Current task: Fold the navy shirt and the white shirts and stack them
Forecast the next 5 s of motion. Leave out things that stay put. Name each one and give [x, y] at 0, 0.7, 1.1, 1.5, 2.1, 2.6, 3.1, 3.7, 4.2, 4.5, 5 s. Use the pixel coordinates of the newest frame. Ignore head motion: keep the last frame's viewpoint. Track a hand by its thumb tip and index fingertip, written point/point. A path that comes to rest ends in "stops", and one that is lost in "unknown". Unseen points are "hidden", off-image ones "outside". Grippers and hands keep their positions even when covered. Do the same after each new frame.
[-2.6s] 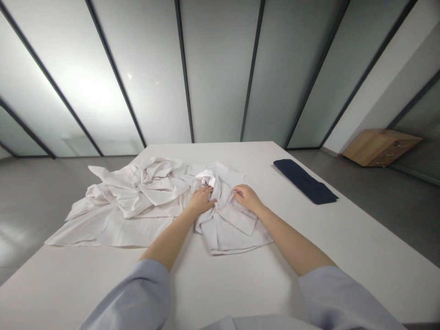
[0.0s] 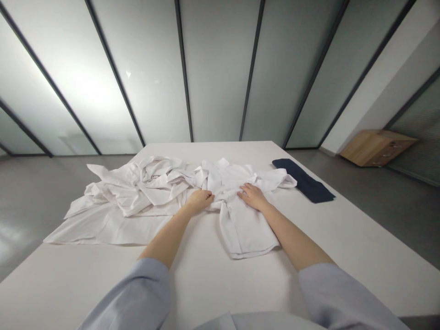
white long-sleeved shirt: [234, 202] [231, 200] [222, 193] [223, 195] [227, 195] [226, 190] [227, 189] [221, 194] [226, 196] [224, 197] [226, 201]
left hand: [213, 196]/[211, 201] [213, 198]/[204, 185] [207, 187]/[205, 182] [197, 177]/[206, 176] [216, 200]/[221, 195] [203, 181]/[205, 184] [203, 203]/[198, 200] [193, 178]/[191, 179] [216, 199]/[210, 186] [205, 184]/[198, 181] [213, 191]/[210, 182]
right hand: [239, 194]/[239, 189] [238, 193]/[240, 187] [226, 186]/[229, 182] [233, 196]/[229, 192] [234, 202]/[231, 195] [240, 196]/[238, 188] [247, 188]/[244, 184] [244, 190]/[244, 190] [238, 195]/[239, 185] [238, 203]/[239, 193] [237, 188]/[238, 184]

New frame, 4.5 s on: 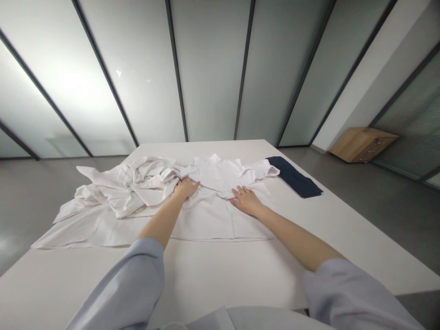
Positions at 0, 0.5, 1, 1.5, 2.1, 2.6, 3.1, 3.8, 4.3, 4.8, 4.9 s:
white long-sleeved shirt: [217, 195] [220, 199] [219, 200] [221, 203] stops
left hand: [199, 184]/[192, 181] [207, 190]/[203, 181] [211, 197]/[201, 190] [207, 191]/[202, 182] [199, 191]/[199, 188] [199, 191]/[199, 188] [199, 191]/[199, 188] [199, 183]/[200, 195] [207, 189]/[212, 185] [203, 201]/[208, 197] [203, 195]/[207, 193]
right hand: [231, 201]/[232, 191] [230, 186]/[231, 183] [227, 191]/[229, 183] [234, 188]/[235, 181] [246, 181]/[251, 177] [249, 181]/[250, 177] [235, 169]/[231, 166] [240, 184]/[235, 184] [246, 182]/[242, 180] [251, 179]/[250, 176] [252, 179]/[249, 177]

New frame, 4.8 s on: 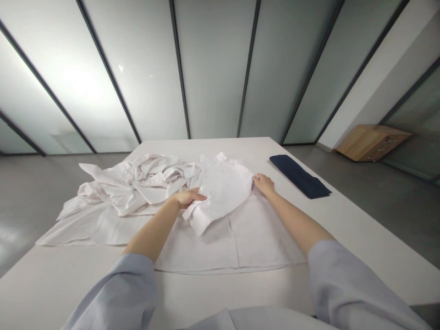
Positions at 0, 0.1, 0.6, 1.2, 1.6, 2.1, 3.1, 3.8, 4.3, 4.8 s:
left hand: [207, 200]/[211, 196] [207, 194]/[211, 192] [202, 195]/[208, 192] [208, 192]/[207, 187] [206, 188]/[204, 182] [204, 189]/[204, 183] [200, 215]/[202, 207] [208, 192]/[205, 183] [206, 192]/[204, 185] [199, 186]/[200, 181]
right hand: [256, 177]/[254, 175] [257, 178]/[254, 175] [263, 174]/[258, 173] [235, 185]/[235, 180] [234, 183]/[235, 176] [230, 190]/[231, 186] [231, 192]/[230, 186] [237, 190]/[241, 181] stops

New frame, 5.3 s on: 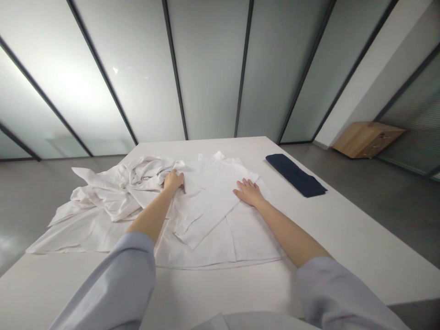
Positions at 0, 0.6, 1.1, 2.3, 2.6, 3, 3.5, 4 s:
left hand: [181, 174]/[177, 171] [168, 177]/[165, 174] [138, 143]/[141, 144] [191, 184]/[193, 182] [189, 185]/[192, 183] [190, 188]/[193, 185] [190, 187]/[192, 184] [184, 184]/[189, 181]

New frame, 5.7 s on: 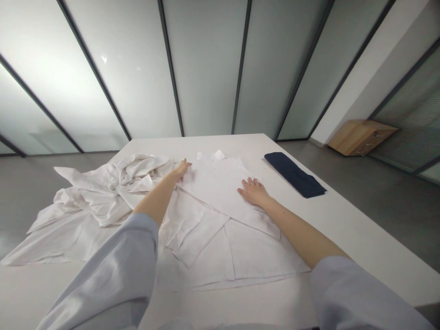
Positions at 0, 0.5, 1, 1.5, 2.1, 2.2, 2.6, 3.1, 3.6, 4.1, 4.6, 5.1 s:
white long-sleeved shirt: [217, 208] [222, 208] [223, 208] [223, 210] [221, 220] [221, 223] [220, 238] stops

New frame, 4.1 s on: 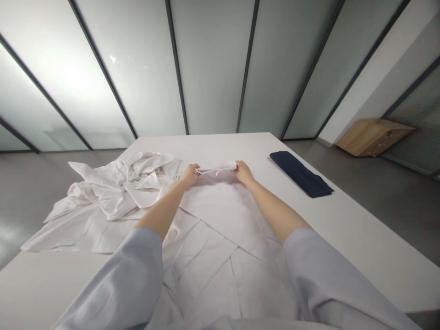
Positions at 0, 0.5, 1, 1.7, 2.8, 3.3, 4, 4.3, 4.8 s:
white long-sleeved shirt: [224, 234] [224, 235] [223, 232] [222, 207] [224, 186] [221, 182] stops
left hand: [198, 175]/[202, 172] [214, 185]/[209, 175] [227, 198]/[216, 185] [219, 183]/[214, 176] [218, 187]/[214, 182] [211, 194]/[209, 186] [210, 198]/[208, 195] [218, 213]/[216, 198] [216, 207]/[215, 206]
right hand: [235, 171]/[232, 170] [221, 181]/[223, 173] [222, 181]/[225, 172] [221, 190]/[224, 181] [228, 196]/[231, 185] [229, 189]/[230, 180] [233, 197]/[230, 193] [232, 198]/[228, 198] [224, 208]/[224, 200]

